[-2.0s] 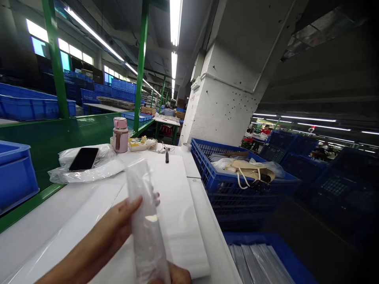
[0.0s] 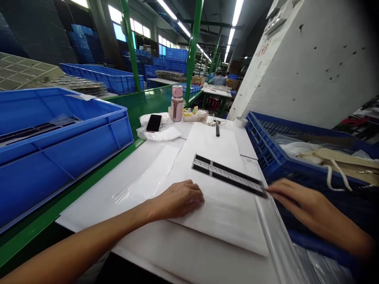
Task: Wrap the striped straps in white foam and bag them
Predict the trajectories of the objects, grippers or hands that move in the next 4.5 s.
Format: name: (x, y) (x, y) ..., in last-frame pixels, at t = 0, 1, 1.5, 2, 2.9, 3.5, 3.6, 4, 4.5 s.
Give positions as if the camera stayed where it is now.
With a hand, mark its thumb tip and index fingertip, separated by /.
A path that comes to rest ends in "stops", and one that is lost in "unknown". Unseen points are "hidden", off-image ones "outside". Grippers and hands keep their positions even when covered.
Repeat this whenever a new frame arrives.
dark striped straps: (228, 175) (215, 159) (215, 159) (215, 159) (219, 157) (216, 179) (215, 178) (211, 175) (208, 173)
white foam sheet: (214, 183) (214, 183) (200, 177) (202, 171) (219, 177) (217, 200) (227, 187) (211, 171) (204, 172)
left hand: (199, 204)/(206, 205) (194, 201)/(203, 208) (195, 200)/(201, 206) (180, 176)/(186, 175) (180, 176)/(181, 174) (153, 195)/(155, 196) (175, 154)/(173, 156) (199, 128)/(196, 131) (197, 135)/(194, 135)
right hand: (268, 187)/(259, 185) (220, 215)/(212, 212) (193, 216)/(189, 222) (214, 198)/(213, 190) (275, 214)/(267, 207) unknown

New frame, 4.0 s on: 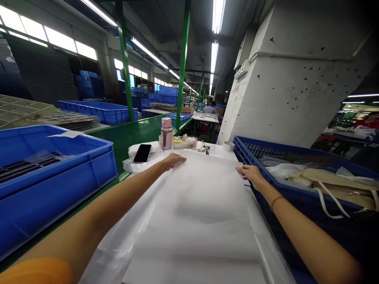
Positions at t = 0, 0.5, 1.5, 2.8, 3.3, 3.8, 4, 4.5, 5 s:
dark striped straps: (201, 213) (200, 208) (212, 214) hidden (204, 195) (205, 194) (206, 194) (207, 197) (206, 203)
white foam sheet: (201, 207) (193, 211) (199, 227) hidden (202, 205) (202, 212) (205, 213) (205, 213) (204, 218)
left hand: (186, 158)/(184, 161) (186, 163)/(183, 164) (202, 229)/(206, 205) unknown
right hand: (236, 166)/(237, 169) (216, 212)/(211, 206) (249, 281)/outside unknown

